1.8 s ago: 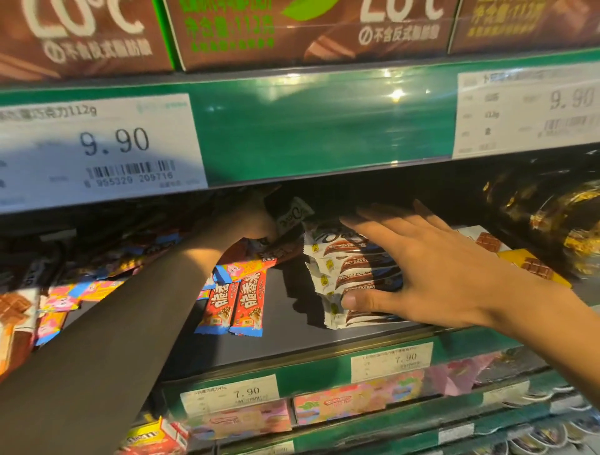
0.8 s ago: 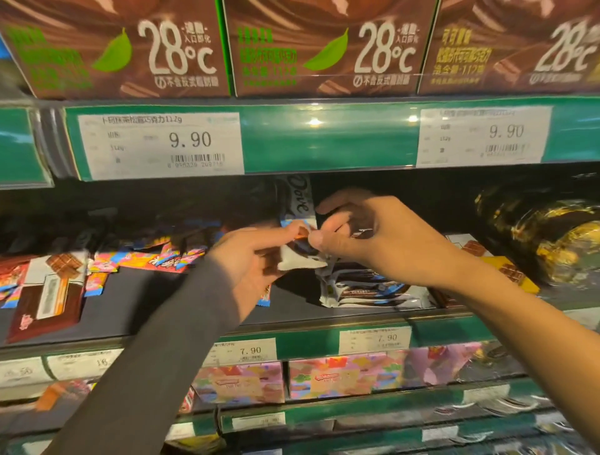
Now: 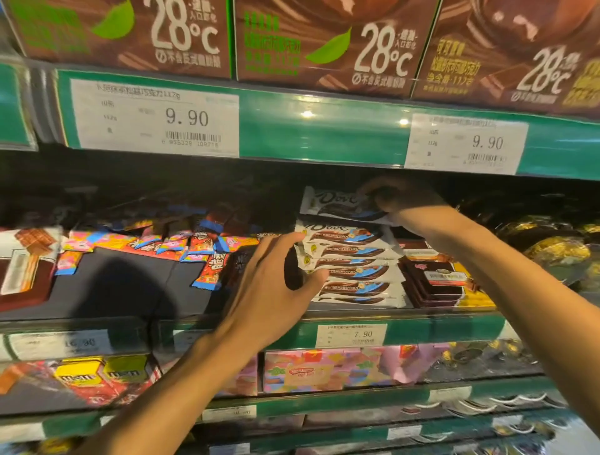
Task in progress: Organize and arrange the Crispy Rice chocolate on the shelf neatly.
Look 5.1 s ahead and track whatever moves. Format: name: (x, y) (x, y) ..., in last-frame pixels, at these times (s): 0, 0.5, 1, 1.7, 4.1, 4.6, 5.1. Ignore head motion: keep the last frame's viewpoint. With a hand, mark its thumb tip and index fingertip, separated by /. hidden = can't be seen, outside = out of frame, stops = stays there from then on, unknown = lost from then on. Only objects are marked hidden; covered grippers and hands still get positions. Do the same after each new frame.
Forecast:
white Dove chocolate bar: (345, 204) (317, 221) (317, 221) (317, 221) hidden hidden hidden
yellow and brown chocolate slab: hidden hidden hidden hidden hidden (138, 216) (120, 223)
left hand: (327, 267)/(308, 228) (328, 269)/(310, 223) (320, 269)/(308, 222) (243, 270)/(235, 246) unknown
right hand: (382, 206)/(370, 210) (369, 212)/(342, 214) (311, 237)/(313, 209) (312, 260)/(312, 214) unknown

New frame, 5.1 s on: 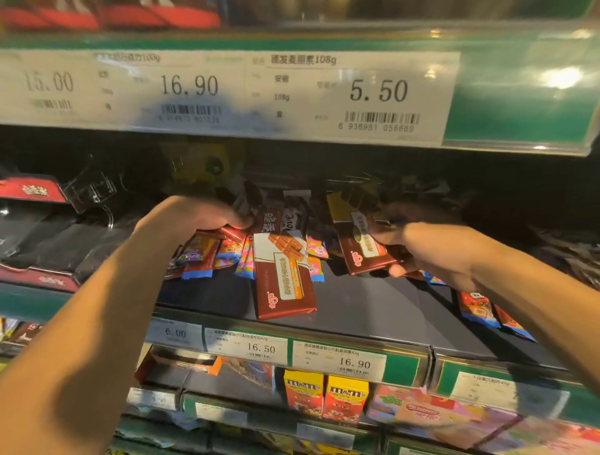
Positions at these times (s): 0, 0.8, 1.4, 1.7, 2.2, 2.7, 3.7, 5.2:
yellow and brown chocolate slab: (361, 232) (539, 309) outside outside outside outside outside outside
red and white chocolate slab: (228, 228) (324, 278) outside outside outside outside outside outside
left hand: (250, 216)/(231, 205) (345, 304)/(347, 284) outside outside outside outside outside outside
right hand: (366, 233)/(361, 225) (531, 283)/(500, 266) outside outside outside outside outside outside

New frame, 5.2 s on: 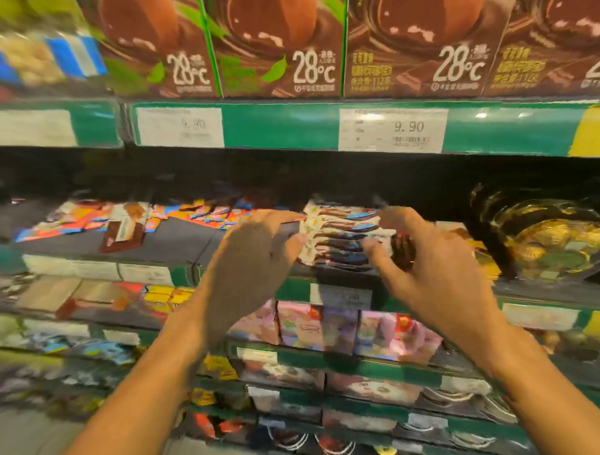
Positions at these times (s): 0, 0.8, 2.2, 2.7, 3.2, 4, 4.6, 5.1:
dark red and white chocolate slab: (126, 226) (126, 226) (134, 215) (144, 232) (287, 286) (446, 235) (426, 233) (425, 223)
red and white chocolate slab: hidden hidden (85, 189) (48, 227) (169, 256) (338, 236) (340, 210) (354, 210)
left hand: (301, 234)/(301, 221) (75, 234)/(72, 239) (74, 194)/(79, 195) (42, 235)/(43, 218) (161, 262)/(175, 238) (335, 234)/(338, 215) (340, 217)/(344, 196) (362, 197)/(359, 183)
right hand: (365, 243)/(378, 214) (108, 248)/(136, 222) (124, 211)/(134, 205) (133, 228)/(145, 216) (275, 271)/(292, 260) (463, 227)/(478, 206) (430, 240)/(443, 232) (407, 243)/(429, 217)

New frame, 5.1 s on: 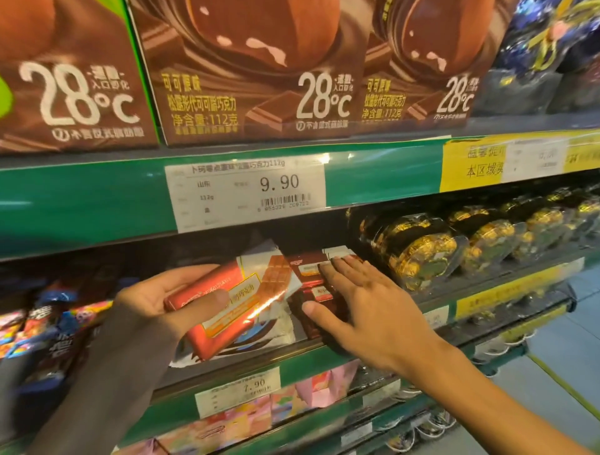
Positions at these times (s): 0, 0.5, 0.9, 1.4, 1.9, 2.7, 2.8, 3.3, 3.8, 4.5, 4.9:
red and white chocolate slab: (234, 299) (237, 295) (286, 290) (322, 260) (323, 269) (321, 262) stops
left hand: (241, 282)/(233, 249) (242, 295)/(240, 262) (289, 283)/(283, 262) (334, 339)/(319, 299) (324, 341)/(316, 306) (323, 342)/(317, 308) (322, 342)/(317, 308) (307, 335)/(294, 303) outside outside outside
right hand: (308, 300)/(320, 255) (304, 308)/(317, 252) (319, 303)/(312, 254) (356, 281)/(339, 260) (337, 284)/(325, 262) (324, 282)/(316, 250) (325, 283)/(317, 250) (324, 283)/(321, 270) (120, 401)/(117, 359) outside outside

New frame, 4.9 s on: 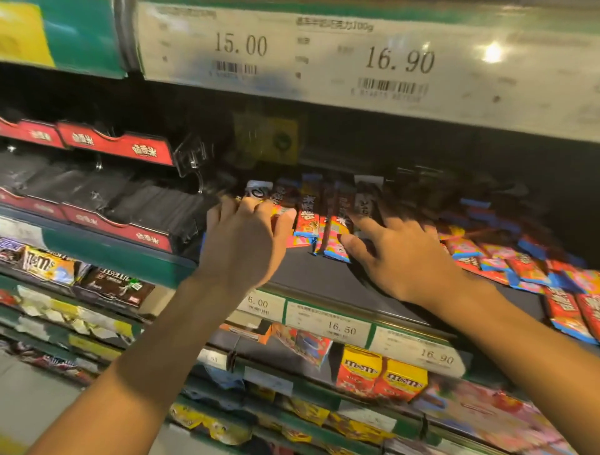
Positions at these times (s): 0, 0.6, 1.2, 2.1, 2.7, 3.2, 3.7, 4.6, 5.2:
white Dove chocolate bar: (258, 194) (256, 196) (246, 204) (468, 308) outside outside outside outside outside
white Dove chocolate bar: (367, 205) (363, 210) (367, 210) (599, 331) outside outside outside outside outside
left hand: (284, 215)/(263, 224) (247, 208)/(240, 202) (250, 213)/(242, 217) (505, 336)/(445, 284) outside outside outside outside outside
right hand: (346, 235)/(353, 221) (343, 220)/(360, 230) (361, 218)/(371, 232) (590, 343)/(599, 353) outside outside outside outside outside

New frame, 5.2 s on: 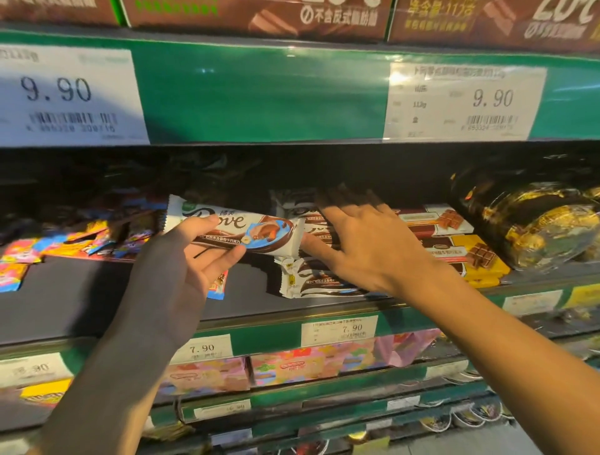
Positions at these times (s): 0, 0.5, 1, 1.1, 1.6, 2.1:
white Dove chocolate bar: (233, 229) (239, 233) (295, 222) (303, 219) (321, 236) (306, 236)
left hand: (209, 223)/(219, 217) (212, 223)/(218, 224) (281, 209)/(290, 213) (276, 207)/(286, 213) (294, 250)/(285, 223) (296, 255)/(286, 219)
right hand: (300, 233)/(317, 212) (296, 237)/(312, 186) (320, 253)/(308, 213) (334, 241)/(318, 211) (344, 234)/(333, 216) (320, 232)/(325, 209)

